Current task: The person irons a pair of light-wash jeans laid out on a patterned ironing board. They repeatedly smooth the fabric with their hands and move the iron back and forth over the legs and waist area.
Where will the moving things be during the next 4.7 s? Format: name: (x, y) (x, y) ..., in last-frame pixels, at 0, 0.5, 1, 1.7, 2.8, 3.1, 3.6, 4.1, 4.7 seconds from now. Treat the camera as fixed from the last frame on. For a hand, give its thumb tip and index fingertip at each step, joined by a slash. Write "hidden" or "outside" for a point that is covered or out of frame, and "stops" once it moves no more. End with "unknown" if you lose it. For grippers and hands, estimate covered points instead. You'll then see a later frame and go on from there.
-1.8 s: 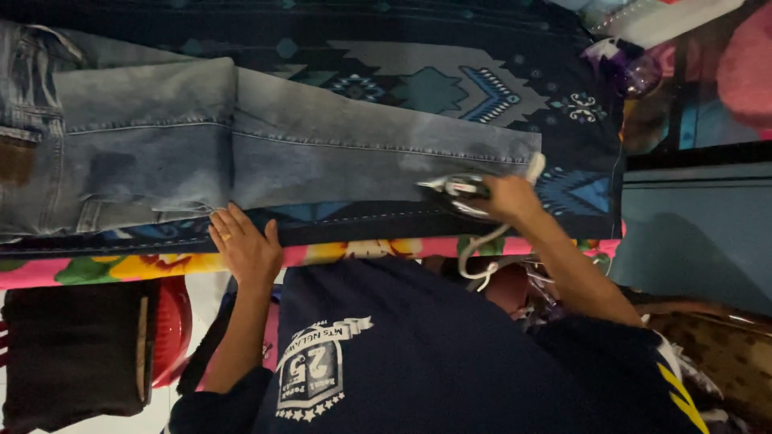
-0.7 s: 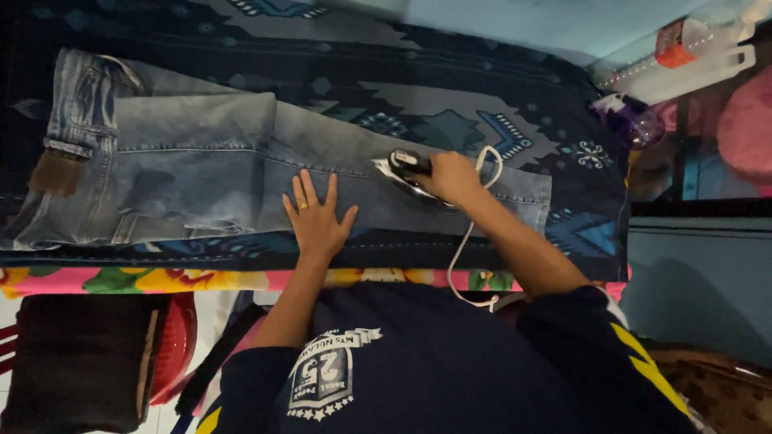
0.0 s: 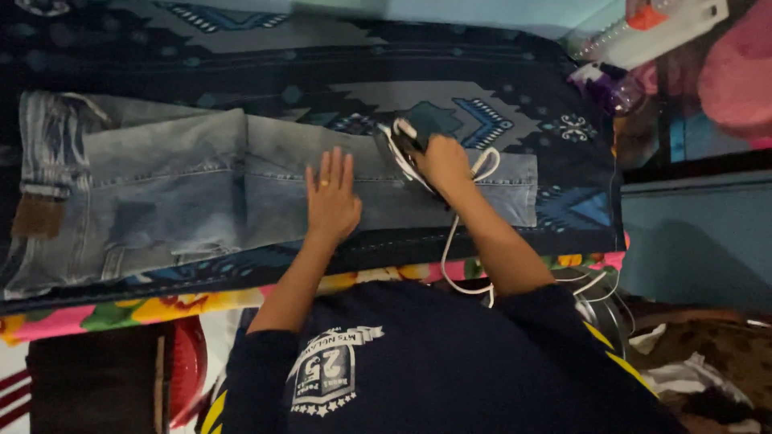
black and silver clothes iron: (410, 154) (524, 189) (508, 183) (486, 221) (431, 183) (433, 184) (429, 176) (435, 180) (435, 180)
light-wash blue jeans: (251, 183) (251, 183) (251, 183) (251, 183) (274, 187) (277, 186) (281, 193) (273, 188) (268, 184)
left hand: (355, 196)/(350, 156) (379, 180)/(362, 144) (350, 194)/(336, 161) (348, 210)/(328, 178) (138, 193)/(104, 172) (154, 216)/(108, 166) (152, 112)/(149, 114) (134, 106)/(139, 109) (123, 77)/(127, 79)
right hand: (411, 153)/(431, 152) (531, 179)/(545, 192) (500, 179)/(528, 185) (497, 223)/(512, 215) (425, 185)/(448, 183) (426, 187)/(449, 187) (406, 181)/(444, 153) (296, 136)/(300, 126) (298, 126)/(310, 127)

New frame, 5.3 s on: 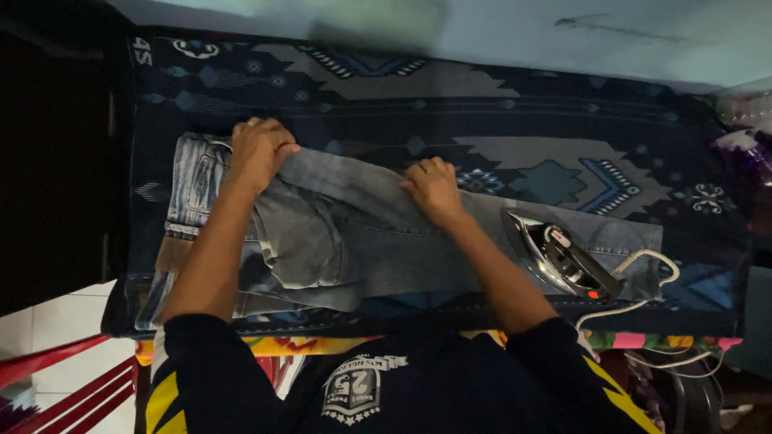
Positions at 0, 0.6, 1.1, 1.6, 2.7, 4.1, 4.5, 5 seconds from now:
black and silver clothes iron: (560, 258) (560, 258) (560, 258) (549, 248) (415, 204) (354, 152) (352, 198) (335, 182)
light-wash blue jeans: (374, 227) (374, 224) (372, 225) (363, 226) (367, 229) (393, 238) (388, 245) (386, 242)
left hand: (296, 146)/(294, 146) (302, 135)/(294, 124) (300, 135)/(291, 133) (300, 135)/(291, 134) (298, 132)/(291, 133) (343, 235)/(308, 214) (344, 239)/(299, 209) (338, 234)/(281, 205)
right hand: (401, 184)/(409, 178) (414, 161)/(428, 173) (482, 192)/(489, 191) (548, 254)/(574, 257) (409, 221)/(429, 200) (343, 165)/(369, 146) (344, 217)/(363, 193) (329, 202)/(346, 178)

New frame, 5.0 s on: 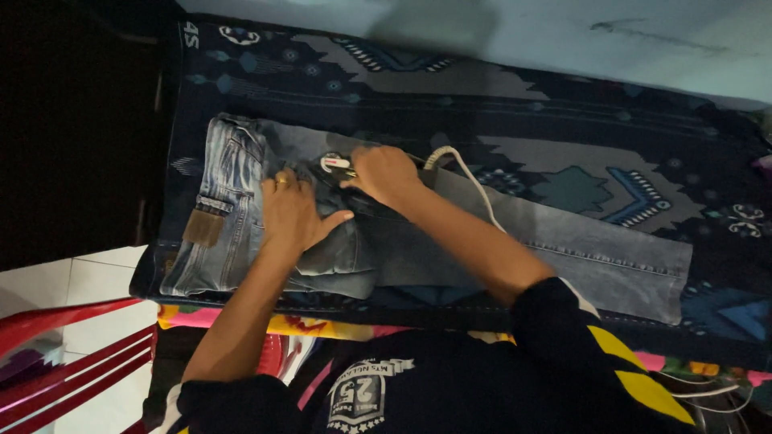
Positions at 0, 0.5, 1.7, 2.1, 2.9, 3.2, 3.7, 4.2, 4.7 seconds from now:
black and silver clothes iron: (355, 170) (325, 152) (411, 191) (357, 157) (350, 169) (377, 193) (373, 195) (351, 134) (305, 119)
light-wash blue jeans: (398, 231) (396, 231) (390, 221) (392, 223) (396, 232) (398, 231) (396, 232) (390, 224) (384, 225)
left hand: (352, 218)/(301, 186) (355, 212)/(304, 187) (351, 212)/(298, 190) (333, 224)/(341, 208) (330, 230)/(330, 211) (329, 230)/(328, 210) (328, 228)/(329, 209) (343, 210)/(316, 198) (346, 214)/(313, 200)
right hand: (346, 188)/(365, 165) (317, 168)/(339, 149) (407, 201)/(423, 186) (357, 167)/(374, 156) (333, 178)/(359, 170) (367, 207)/(390, 190) (366, 207)/(382, 192) (341, 136)/(360, 127) (284, 123)/(317, 122)

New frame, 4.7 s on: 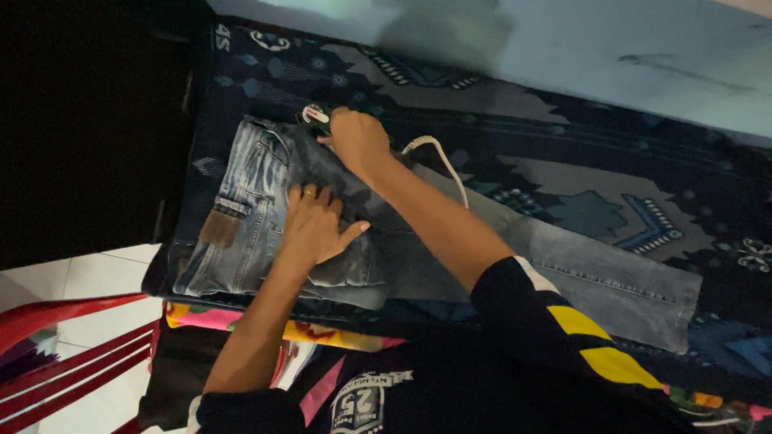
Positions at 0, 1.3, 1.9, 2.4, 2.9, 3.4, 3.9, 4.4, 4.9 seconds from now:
black and silver clothes iron: (330, 129) (424, 198) (423, 211) (415, 167) (342, 131) (609, 204) (637, 304) (573, 264) (611, 273)
light-wash blue jeans: (404, 239) (409, 239) (411, 243) (407, 241) (411, 249) (425, 244) (414, 236) (406, 233) (408, 232)
left hand: (368, 226)/(334, 210) (373, 241)/(360, 226) (366, 237)/(356, 224) (367, 242)/(357, 226) (370, 243)/(360, 224) (371, 227)/(373, 214) (393, 161)/(387, 153) stops
right hand: (313, 133)/(344, 133) (415, 215)/(432, 194) (416, 224)/(431, 212) (401, 172)/(423, 164) (325, 140)/(350, 130) (586, 200)/(616, 196) (632, 312)/(654, 301) (580, 279)/(589, 253) (605, 279)/(629, 271)

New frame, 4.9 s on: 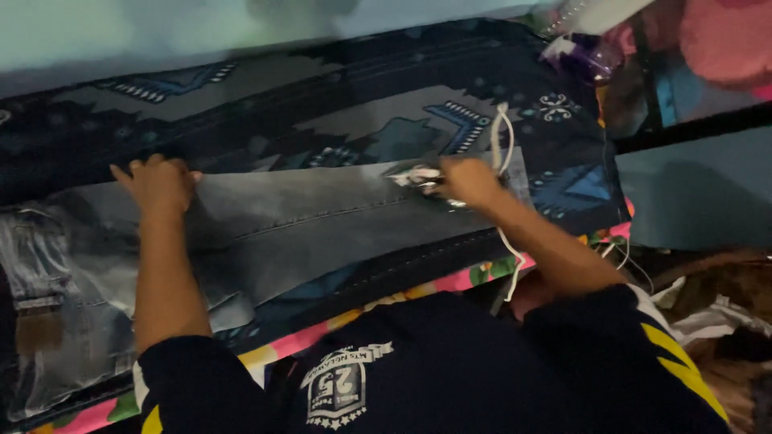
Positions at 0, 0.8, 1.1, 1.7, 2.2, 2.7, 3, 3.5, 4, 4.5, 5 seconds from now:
black and silver clothes iron: (434, 184) (374, 230) (410, 232) (458, 222) (488, 193) (512, 197) (547, 173) (574, 144) stops
light-wash blue jeans: (259, 235) (255, 236) (256, 238) (262, 238) (259, 241) (268, 235) (267, 236) (258, 257) (258, 239) (271, 313) (273, 261)
left hand: (199, 174)/(188, 173) (280, 287)/(286, 287) (281, 288)/(285, 293) (277, 289)/(283, 294) (279, 288)/(287, 296) (277, 290)/(286, 297) (274, 293)/(281, 299) (262, 323)/(282, 328) (114, 306)/(85, 308) (191, 316)/(164, 299) (315, 271)/(304, 268)
right hand: (431, 192)/(447, 175) (372, 250)/(388, 229) (417, 253)/(424, 232) (457, 245)/(474, 226) (480, 191)/(507, 184) (512, 193)/(537, 190) (548, 160)/(570, 160) (552, 147)/(578, 122) (457, 214)/(469, 205) (422, 229)/(425, 218) (435, 233)/(438, 222)

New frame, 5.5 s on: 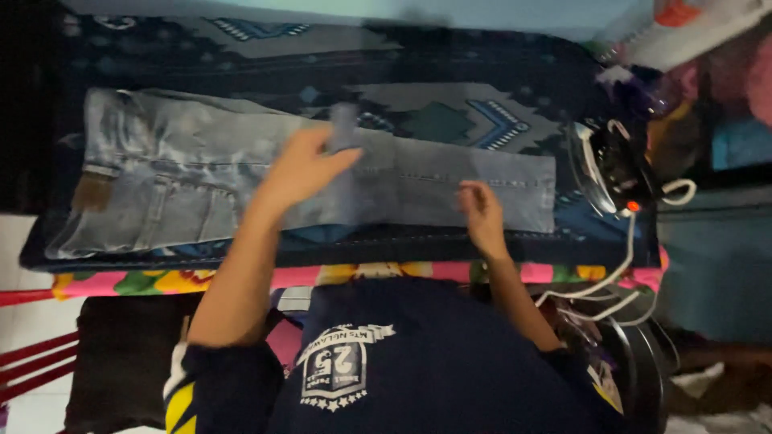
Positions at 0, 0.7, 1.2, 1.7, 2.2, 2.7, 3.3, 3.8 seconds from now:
light-wash blue jeans: (308, 175) (310, 174) (317, 173) (315, 178) (303, 174) (294, 171) (303, 167) (287, 32)
left hand: (358, 153)/(350, 147) (351, 220)/(349, 218) (329, 222)/(330, 219) (300, 196)/(303, 192) (151, 114)/(172, 94) (157, 93)/(161, 98) (125, 107)/(124, 103) outside
right hand: (466, 191)/(462, 185) (542, 174)/(545, 186) (546, 202)/(554, 206) (527, 170)/(542, 157) (516, 163)/(516, 159) (521, 160)/(524, 157) (542, 154)/(542, 160) (597, 80)/(591, 76)

